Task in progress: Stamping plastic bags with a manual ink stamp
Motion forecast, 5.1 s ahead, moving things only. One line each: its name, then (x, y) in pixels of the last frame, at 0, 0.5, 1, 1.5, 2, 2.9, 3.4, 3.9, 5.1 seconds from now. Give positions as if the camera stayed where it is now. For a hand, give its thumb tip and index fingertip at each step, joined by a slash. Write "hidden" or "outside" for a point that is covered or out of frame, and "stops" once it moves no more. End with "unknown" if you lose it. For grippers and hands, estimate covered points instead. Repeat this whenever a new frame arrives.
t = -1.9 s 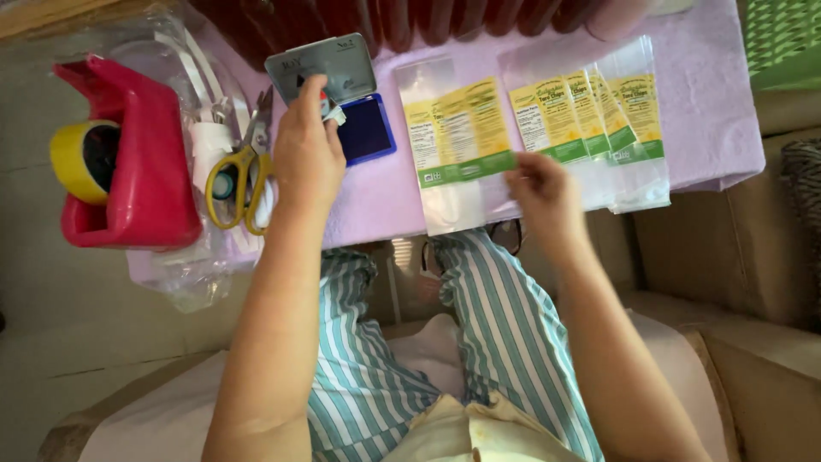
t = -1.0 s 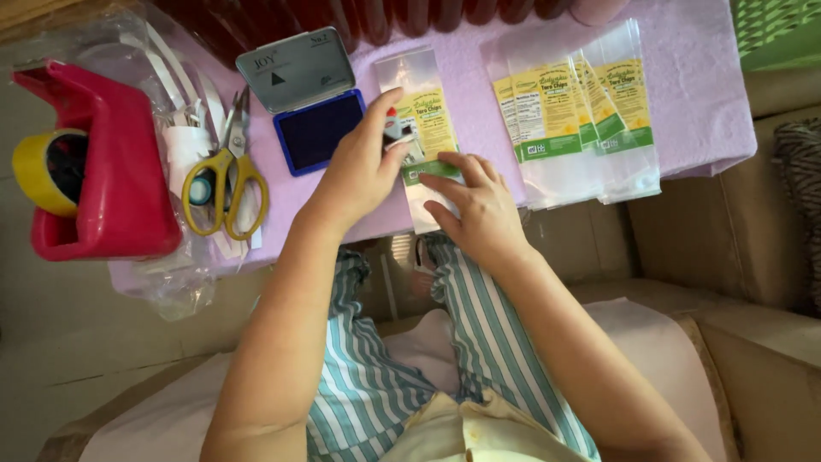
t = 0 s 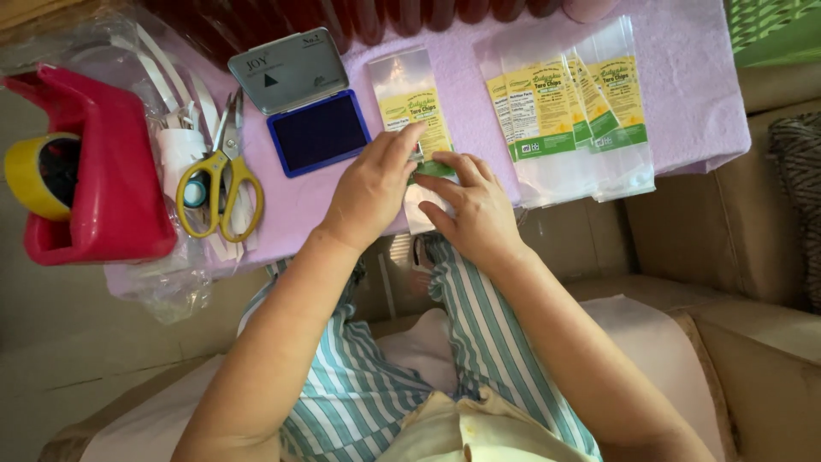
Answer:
small ink stamp with red handle: (413, 149) (365, 114) (308, 104) (364, 118) (403, 131) (413, 149) (291, 107) (303, 112) (410, 147)
clear bag with yellow-green label: (413, 135) (413, 135) (434, 130) (509, 114) (509, 114) (509, 114) (509, 114) (509, 114) hidden
clear bag with yellow-green label: hidden hidden (412, 140) (412, 140) (412, 140) (412, 140) (416, 136) (518, 108) (511, 113)
left hand: (416, 163)/(425, 123) (371, 120)/(354, 72) (311, 116)/(298, 74) (371, 129)/(355, 79) (405, 146)/(412, 97) (415, 161)/(424, 120) (295, 114)/(273, 69) (306, 125)/(297, 88) (408, 160)/(416, 120)
right hand: (420, 203)/(414, 180) (425, 202)/(425, 172) (484, 166)/(486, 148) (463, 181)/(455, 159) (425, 202)/(419, 176) (422, 203)/(417, 178) (441, 187)/(459, 143) (549, 150)/(565, 126) (422, 205)/(416, 180)

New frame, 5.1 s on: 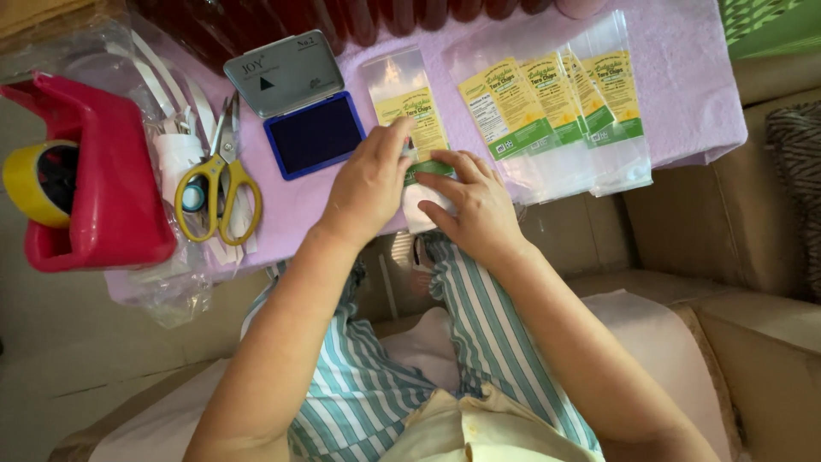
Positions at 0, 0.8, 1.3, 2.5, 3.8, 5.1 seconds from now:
small ink stamp with red handle: (407, 146) (283, 108) (296, 118) (405, 148) (300, 117) (415, 160)
clear bag with yellow-green label: (409, 132) (426, 130) (501, 112) (505, 110) hidden hidden
clear bag with yellow-green label: hidden (405, 143) (405, 143) (405, 143) (499, 113) (497, 112)
left hand: (405, 159)/(412, 120) (287, 118)/(261, 74) (302, 132)/(286, 94) (407, 162)/(413, 127) (306, 129)/(290, 91) (418, 171)/(421, 140)
right hand: (420, 204)/(414, 179) (472, 166)/(472, 155) (516, 154)/(524, 128) (430, 190)/(440, 155) (499, 158)/(503, 135) (431, 193)/(455, 145)

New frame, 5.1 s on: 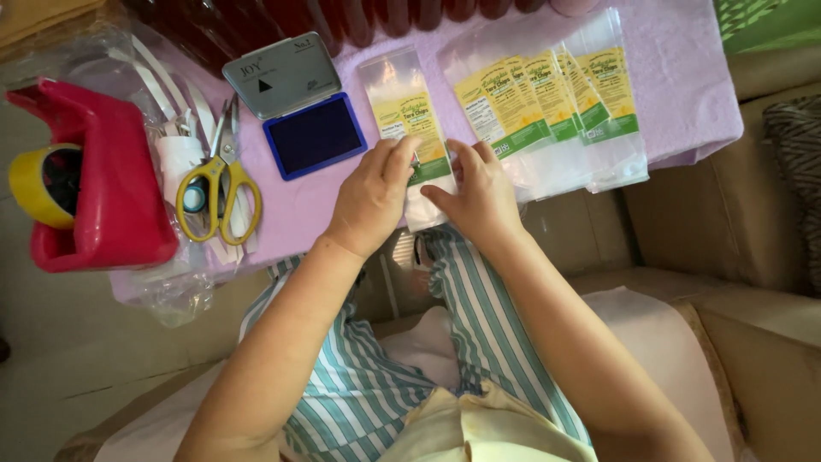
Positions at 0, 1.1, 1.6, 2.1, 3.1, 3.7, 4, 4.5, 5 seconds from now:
small ink stamp with red handle: (412, 159) (310, 118) (392, 136) (399, 138) (314, 114) (329, 113) (397, 131) (404, 137) (411, 162)
clear bag with yellow-green label: (409, 136) (520, 107) (505, 111) (505, 111) (505, 111) hidden hidden hidden hidden
clear bag with yellow-green label: hidden (407, 137) (407, 137) (407, 137) (413, 138) (493, 103) (501, 115) stops
left hand: (415, 170)/(418, 139) (313, 135)/(302, 102) (402, 154)/(400, 103) (405, 154)/(410, 106) (315, 126)/(304, 90) (342, 122)/(316, 82) (403, 155)/(404, 98) (409, 151)/(414, 102) (414, 164)/(426, 133)
right hand: (428, 192)/(451, 144) (550, 141)/(562, 118) (418, 203)/(413, 183) (419, 203)/(415, 183) (426, 192)/(454, 140) (511, 151)/(522, 121) (474, 166)/(476, 144) (424, 199)/(420, 176) (425, 200)/(419, 177)

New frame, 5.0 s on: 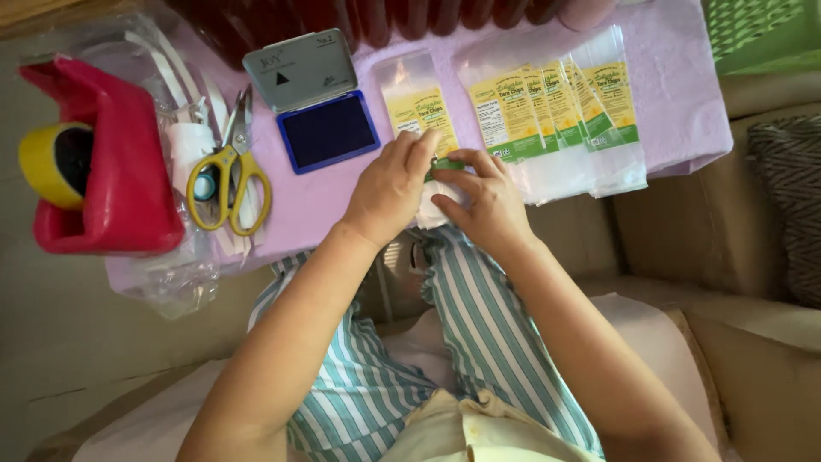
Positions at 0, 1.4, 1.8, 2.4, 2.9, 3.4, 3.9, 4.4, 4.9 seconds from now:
small ink stamp with red handle: (425, 159) (441, 143) (356, 112) (346, 118) (402, 122) (420, 127) (431, 145) (361, 98) (334, 115)
clear bag with yellow-green label: (421, 135) (421, 135) (437, 146) (531, 109) (541, 105) stops
clear bag with yellow-green label: hidden hidden hidden (438, 129) (438, 129) (438, 129) (438, 129) (434, 134) (472, 112)
left hand: (427, 162)/(441, 131) (439, 158)/(448, 119) (361, 127)/(348, 78) (352, 126)/(344, 93) (412, 139)/(405, 83) (429, 147)/(435, 94) (434, 161)/(443, 125) (371, 112)/(351, 65) (343, 127)/(325, 84)
right hand: (436, 198)/(432, 175) (455, 186)/(455, 163) (460, 191)/(475, 141) (561, 144)/(574, 118) (429, 211)/(427, 182) (427, 213)/(427, 185) (438, 200)/(437, 180) (450, 187)/(470, 137) (502, 157)/(506, 133)

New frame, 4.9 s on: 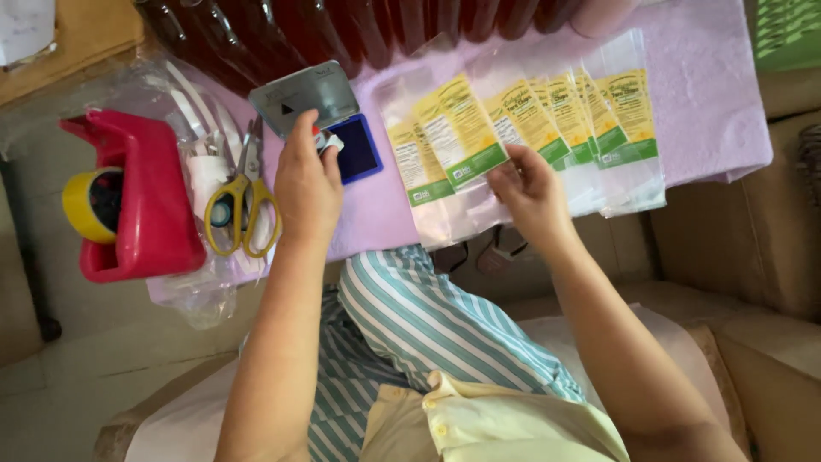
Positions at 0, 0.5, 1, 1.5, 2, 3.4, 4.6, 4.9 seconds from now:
small ink stamp with red handle: (325, 140) (325, 141) (329, 142) (325, 139) (403, 151) (318, 134) (400, 156) (407, 154)
clear bag with yellow-green label: (459, 132) (495, 115) (506, 111) (530, 127) (530, 127) (530, 127) hidden hidden
clear bag with yellow-green label: (417, 163) (417, 163) (417, 163) (417, 163) (417, 163) (425, 156) (524, 126) (524, 126)
left hand: (335, 149)/(313, 112) (335, 150)/(314, 115) (336, 150)/(319, 115) (332, 149)/(311, 107) (415, 171)/(417, 119) (323, 144)/(304, 104) (407, 163)/(397, 127) (417, 162)/(411, 130)
right hand: (491, 176)/(496, 152) (520, 178)/(525, 161) (535, 174)/(548, 147) (447, 209)/(437, 196) (425, 224)/(421, 207) (454, 200)/(464, 153) (429, 223)/(421, 201) (430, 223)/(422, 202)

